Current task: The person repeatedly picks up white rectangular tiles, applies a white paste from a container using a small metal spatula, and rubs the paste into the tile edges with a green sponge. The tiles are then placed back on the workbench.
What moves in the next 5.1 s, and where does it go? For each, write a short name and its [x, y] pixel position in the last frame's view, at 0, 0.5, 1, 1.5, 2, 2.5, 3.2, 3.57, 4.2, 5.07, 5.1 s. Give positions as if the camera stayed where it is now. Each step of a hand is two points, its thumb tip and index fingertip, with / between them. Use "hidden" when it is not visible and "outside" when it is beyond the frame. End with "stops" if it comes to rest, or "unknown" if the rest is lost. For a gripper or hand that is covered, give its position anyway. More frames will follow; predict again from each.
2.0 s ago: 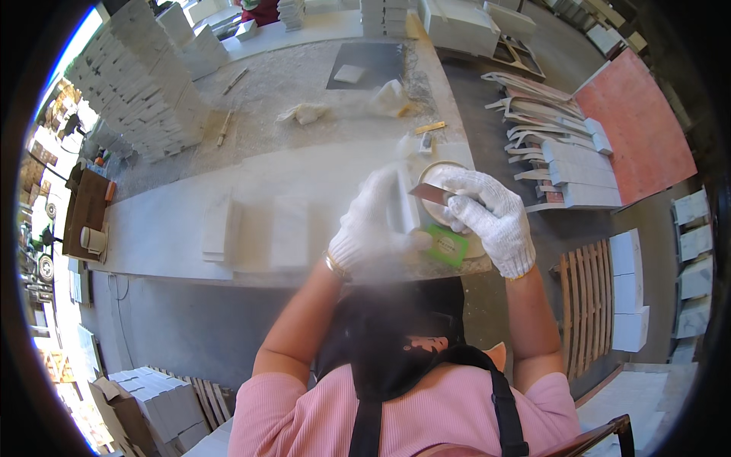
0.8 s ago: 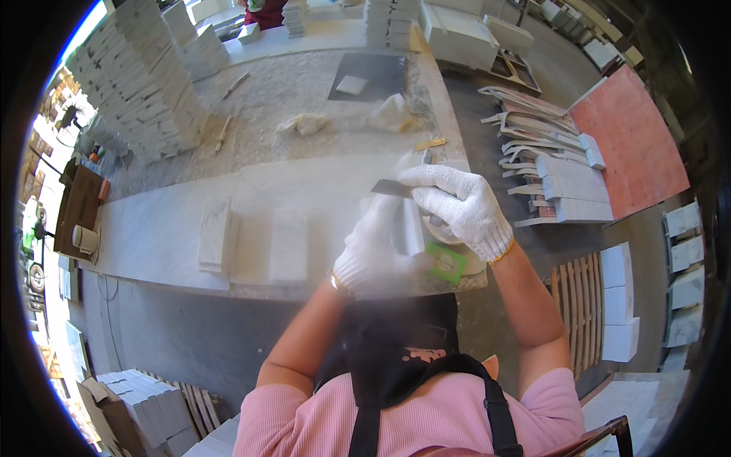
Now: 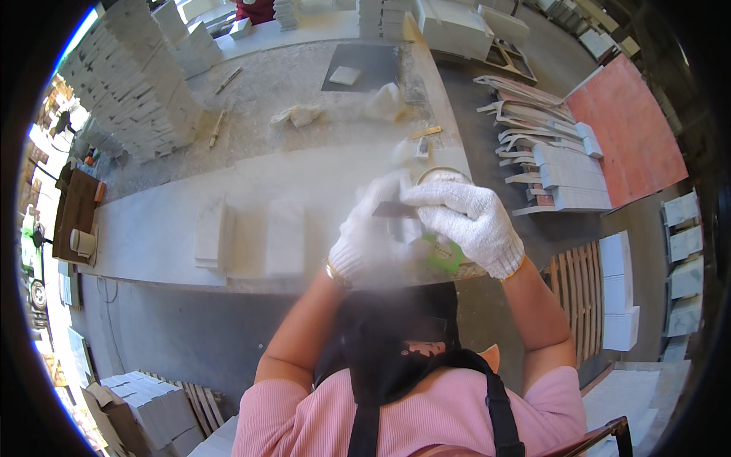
white rectangular marble tile: [402, 217] [400, 222] [399, 206] [411, 218] [404, 235] [401, 236] [403, 248] stops
small metal spatula: [395, 210] [394, 206] [404, 227] [482, 207] [466, 208] stops
green sponge block: [445, 254] [445, 254] [445, 254] [445, 254] [445, 254] [445, 254] [451, 255] [444, 241] [443, 254] [444, 234] [444, 240]
left hand: [419, 241]/[401, 184] [419, 247]/[399, 181] [421, 243]/[399, 175] [425, 252]/[398, 176] [413, 253]/[402, 201] [409, 269]/[403, 217] [396, 275]/[407, 233] stops
right hand: [423, 215]/[408, 198] [426, 213]/[410, 198] [434, 227]/[415, 209] [495, 223]/[491, 204] [476, 211]/[475, 204] [467, 218]/[468, 203] [445, 274]/[455, 246] [437, 255]/[447, 221] [435, 266]/[449, 232] [431, 255]/[448, 214] [431, 256]/[447, 216]

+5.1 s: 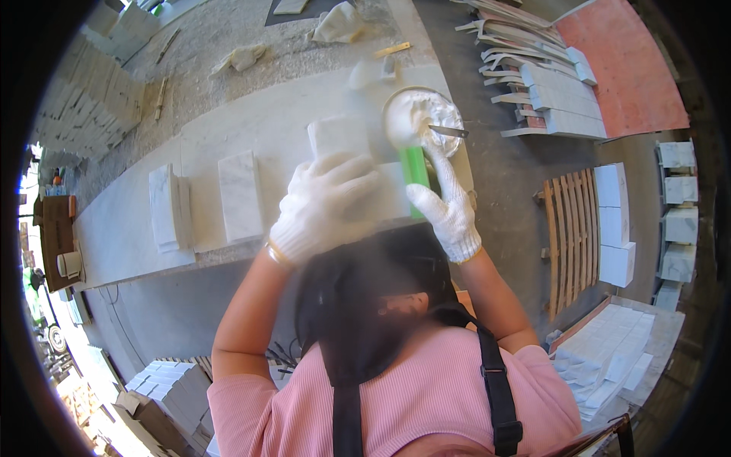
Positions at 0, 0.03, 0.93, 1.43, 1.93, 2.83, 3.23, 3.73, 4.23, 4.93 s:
white rectangular marble tile: [371, 194] [371, 195] [372, 214] [372, 213] [373, 213] [371, 213] [372, 216] [370, 213] [367, 219] [363, 219]
green sponge block: [416, 175] [417, 182] [420, 185] [419, 177] [418, 191] [416, 182] [415, 186] [410, 185] [399, 190] [407, 180]
left hand: [365, 226]/[374, 178] [364, 226]/[374, 178] [378, 199]/[368, 177] [375, 193]/[370, 186] [377, 191]/[368, 178] [374, 190]/[367, 182] [376, 186]/[367, 182] [376, 185]/[369, 178] [372, 189]/[365, 177] [362, 186]/[359, 177]
right hand: [405, 197]/[424, 144] [405, 198]/[423, 146] [418, 193]/[430, 153] [416, 193]/[428, 151] [406, 198]/[433, 151] [411, 197]/[432, 156] [407, 196]/[428, 155] [403, 199]/[429, 151] [385, 212]/[412, 162] [390, 198]/[419, 149]

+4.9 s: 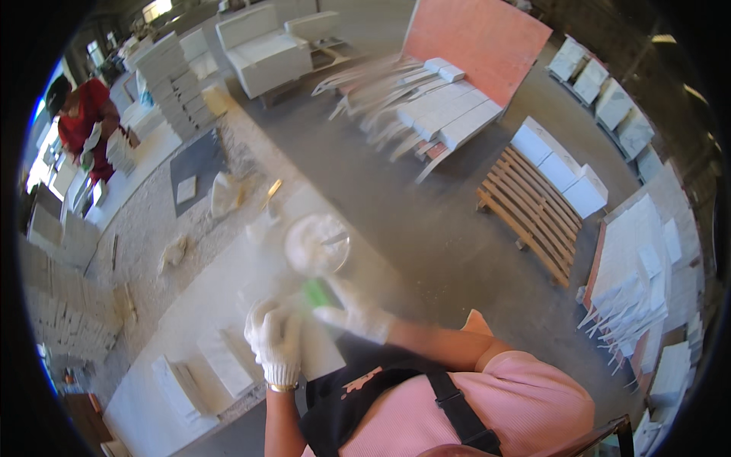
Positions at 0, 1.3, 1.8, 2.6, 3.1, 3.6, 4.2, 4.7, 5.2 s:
white rectangular marble tile: [311, 339] [311, 332] [320, 335] [357, 357] [355, 360] [353, 367] [293, 330] [289, 322] [296, 320]
green sponge block: [320, 297] [333, 304] [333, 304] [333, 304] [333, 304] [333, 304] [333, 304] [333, 304] [329, 308]
left hand: [297, 317]/[290, 312] [305, 313]/[287, 298] [245, 267]/[218, 248] [348, 340]/[366, 323] [345, 341]/[371, 327] [349, 348]/[379, 342] [284, 348]/[274, 326] [274, 331]/[269, 320] [283, 329]/[275, 320]
right hand: [318, 316]/[320, 268] [327, 348]/[327, 343] [341, 355]/[334, 345] [361, 270]/[351, 274] [361, 334]/[343, 293] [353, 305]/[341, 287] [318, 319]/[314, 302] [349, 317]/[338, 297] [352, 315]/[333, 293]

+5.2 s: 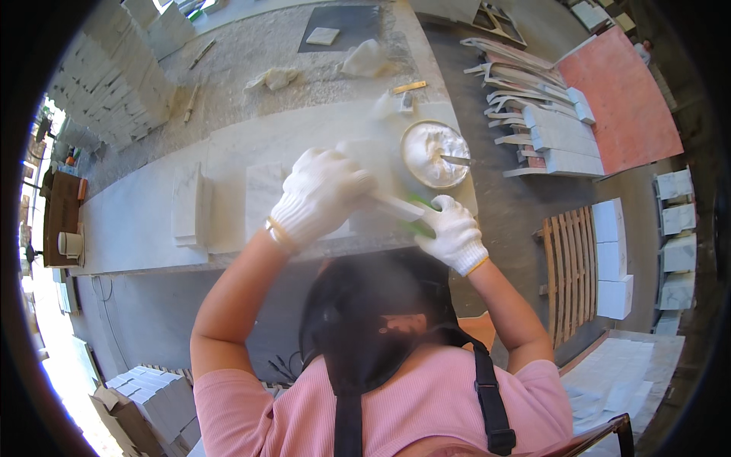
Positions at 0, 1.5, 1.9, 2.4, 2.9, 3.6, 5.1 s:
white rectangular marble tile: [383, 205] [358, 199] [367, 202] [372, 198] [364, 193] [371, 196] [376, 197]
green sponge block: [420, 215] [427, 202] [447, 205] [425, 205] [396, 193] [407, 196] [415, 203]
right hand: [420, 238]/[418, 207] [418, 235]/[405, 205] [425, 234]/[405, 211] [429, 228]/[408, 202] [414, 226]/[387, 198] [427, 232]/[406, 205] [430, 235]/[410, 210]

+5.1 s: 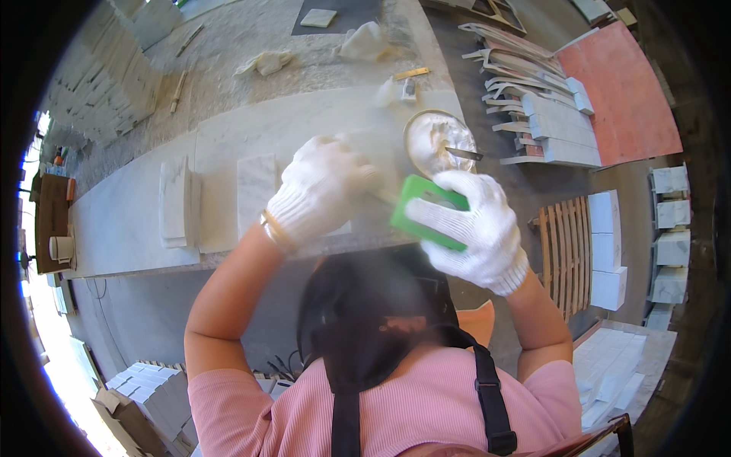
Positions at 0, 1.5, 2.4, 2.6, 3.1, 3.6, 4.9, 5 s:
white rectangular marble tile: [379, 194] [381, 212] [382, 220] [380, 217] [381, 216] [380, 216] [385, 210] [377, 209]
green sponge block: [432, 213] [501, 234] [429, 225] [436, 230] [447, 241] [433, 222] [429, 205] [435, 205]
left hand: [359, 192]/[369, 187] [374, 200]/[385, 182] [378, 200]/[391, 171] [378, 199]/[390, 170] [379, 199]/[389, 169] [379, 199]/[391, 172] [391, 275]/[403, 214] [379, 268]/[384, 191]
right hand: [439, 237]/[419, 213] [496, 262]/[503, 214] [424, 247]/[417, 219] [430, 252]/[421, 224] [434, 259]/[427, 233] [425, 243]/[416, 215] [416, 226]/[420, 198] [436, 220]/[445, 198]

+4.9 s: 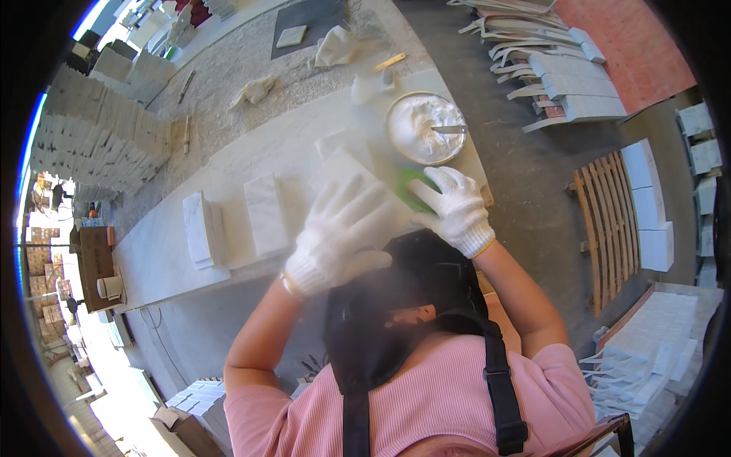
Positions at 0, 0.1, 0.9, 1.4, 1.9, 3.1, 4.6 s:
white rectangular marble tile: [371, 203] [367, 203] [370, 205] [373, 208] [372, 207] [375, 205] [350, 264]
small metal spatula: [449, 129] [449, 129] [452, 154] [397, 203] [402, 212] [434, 222] [431, 134]
left hand: [389, 266]/[390, 204] [380, 260]/[370, 185] [365, 241]/[367, 169] [369, 242]/[363, 169] [382, 255]/[365, 164] [378, 228]/[379, 179] [327, 233]/[344, 227]
right hand: [420, 213]/[417, 184] [436, 203]/[437, 179] [475, 156]/[468, 144] [423, 207]/[409, 194] [423, 212]/[409, 199] [449, 243]/[440, 221] [431, 152]/[434, 117]

